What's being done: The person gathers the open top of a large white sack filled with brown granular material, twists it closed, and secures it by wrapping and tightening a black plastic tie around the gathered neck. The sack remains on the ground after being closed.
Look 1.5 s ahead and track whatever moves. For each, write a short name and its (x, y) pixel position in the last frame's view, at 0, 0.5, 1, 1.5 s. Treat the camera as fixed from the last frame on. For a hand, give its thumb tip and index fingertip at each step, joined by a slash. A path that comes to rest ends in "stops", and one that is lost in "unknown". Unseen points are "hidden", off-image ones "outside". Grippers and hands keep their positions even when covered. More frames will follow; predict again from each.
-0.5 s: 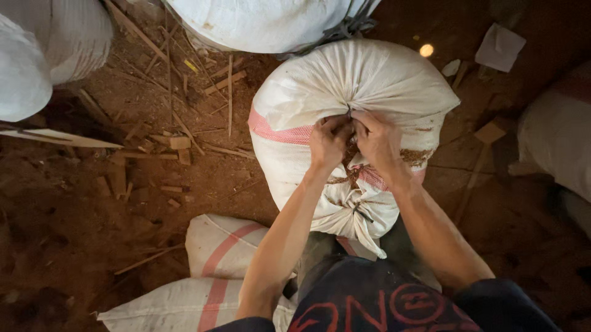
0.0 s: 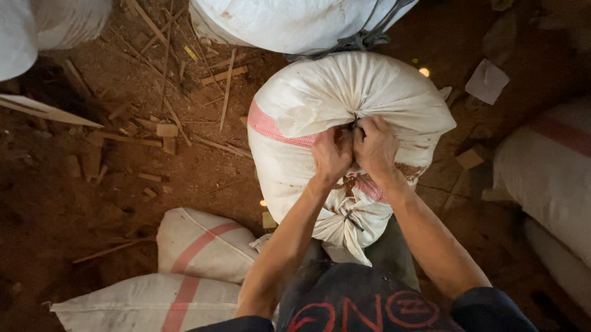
white sack with red stripe and gathered top: (344, 148) (340, 145) (332, 144) (335, 133)
right hand: (355, 129)/(359, 125) (367, 127)/(372, 132) (360, 109)/(365, 118) (368, 112)/(375, 122)

